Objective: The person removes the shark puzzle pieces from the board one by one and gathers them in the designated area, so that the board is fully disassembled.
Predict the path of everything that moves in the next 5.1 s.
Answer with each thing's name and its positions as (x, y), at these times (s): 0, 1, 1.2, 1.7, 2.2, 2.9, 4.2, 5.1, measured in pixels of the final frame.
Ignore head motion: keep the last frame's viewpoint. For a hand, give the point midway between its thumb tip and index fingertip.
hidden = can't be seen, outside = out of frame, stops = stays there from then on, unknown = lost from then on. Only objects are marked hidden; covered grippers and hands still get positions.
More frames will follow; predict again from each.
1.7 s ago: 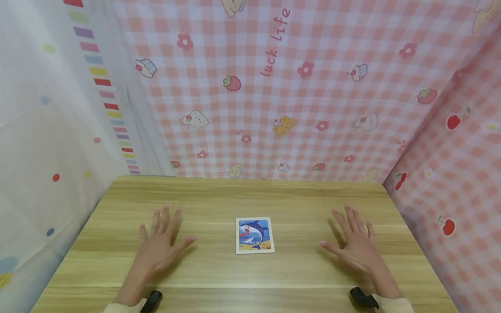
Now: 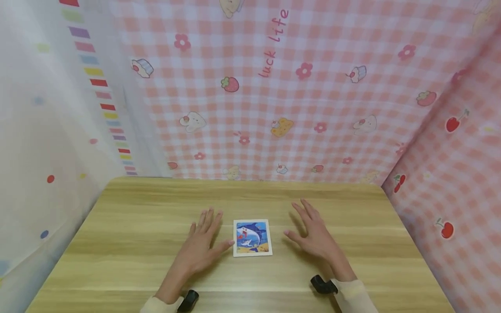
left hand: (226, 222) (250, 234) (254, 237) stops
right hand: (286, 214) (270, 218) (266, 219) (262, 223) (262, 224) (261, 224) (263, 224) (269, 220)

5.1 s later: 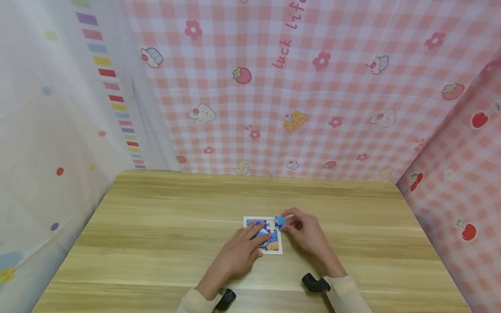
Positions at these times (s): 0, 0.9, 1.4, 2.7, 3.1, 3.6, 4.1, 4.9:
light blue corner puzzle piece: (279, 222) (312, 219) (329, 220) (341, 223) stops
right hand: (279, 218) (311, 215) (328, 215) (340, 219) (337, 215) (318, 216) (296, 219) (268, 219)

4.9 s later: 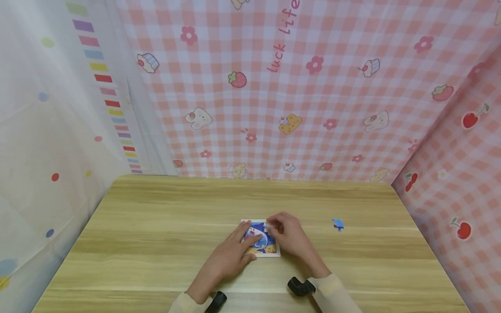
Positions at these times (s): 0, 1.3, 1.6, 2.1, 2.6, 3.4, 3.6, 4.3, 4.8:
dark blue shark fin puzzle piece: (259, 227) (259, 226) (262, 226) (271, 227) (284, 226) (311, 220) (316, 220) (324, 223) (323, 223)
right hand: (266, 222) (261, 220) (265, 220) (275, 220) (286, 219) (312, 213) (317, 213) (324, 216) (323, 216)

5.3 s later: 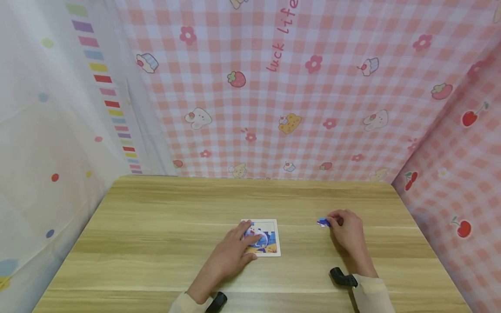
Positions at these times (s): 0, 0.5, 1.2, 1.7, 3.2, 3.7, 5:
right hand: (324, 215) (315, 215) (285, 219) (270, 220) (250, 224) (251, 221) (261, 220)

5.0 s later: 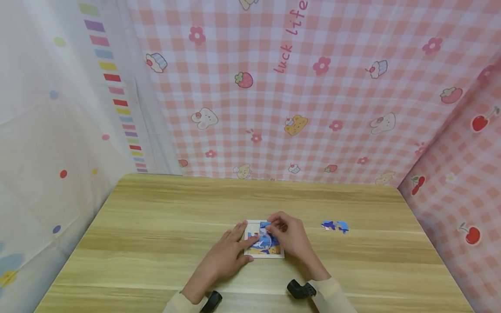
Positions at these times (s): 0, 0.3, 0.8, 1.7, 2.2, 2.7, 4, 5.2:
blue and white shark nose puzzle piece: (265, 228) (273, 228) (288, 225) (310, 224) (313, 225) (313, 225) hidden hidden
right hand: (265, 221) (274, 221) (289, 220) (310, 218) (312, 219) (312, 217) (293, 223) (289, 224)

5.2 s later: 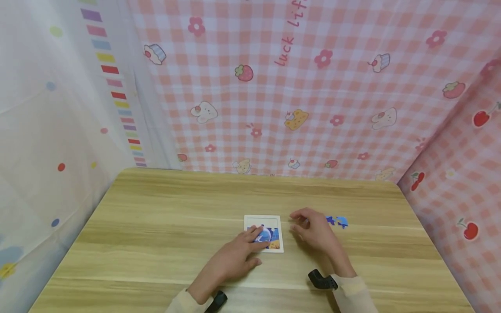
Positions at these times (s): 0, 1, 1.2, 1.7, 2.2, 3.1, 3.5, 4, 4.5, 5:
blue shark tail puzzle piece: (274, 233) (274, 233) (275, 233) (286, 226) (308, 225) (344, 232) (344, 236) (345, 236) (345, 237) hidden
right hand: (288, 219) (274, 229) (273, 227) (287, 224) (309, 221) (343, 225) (344, 229) (344, 229) (340, 228) (315, 227)

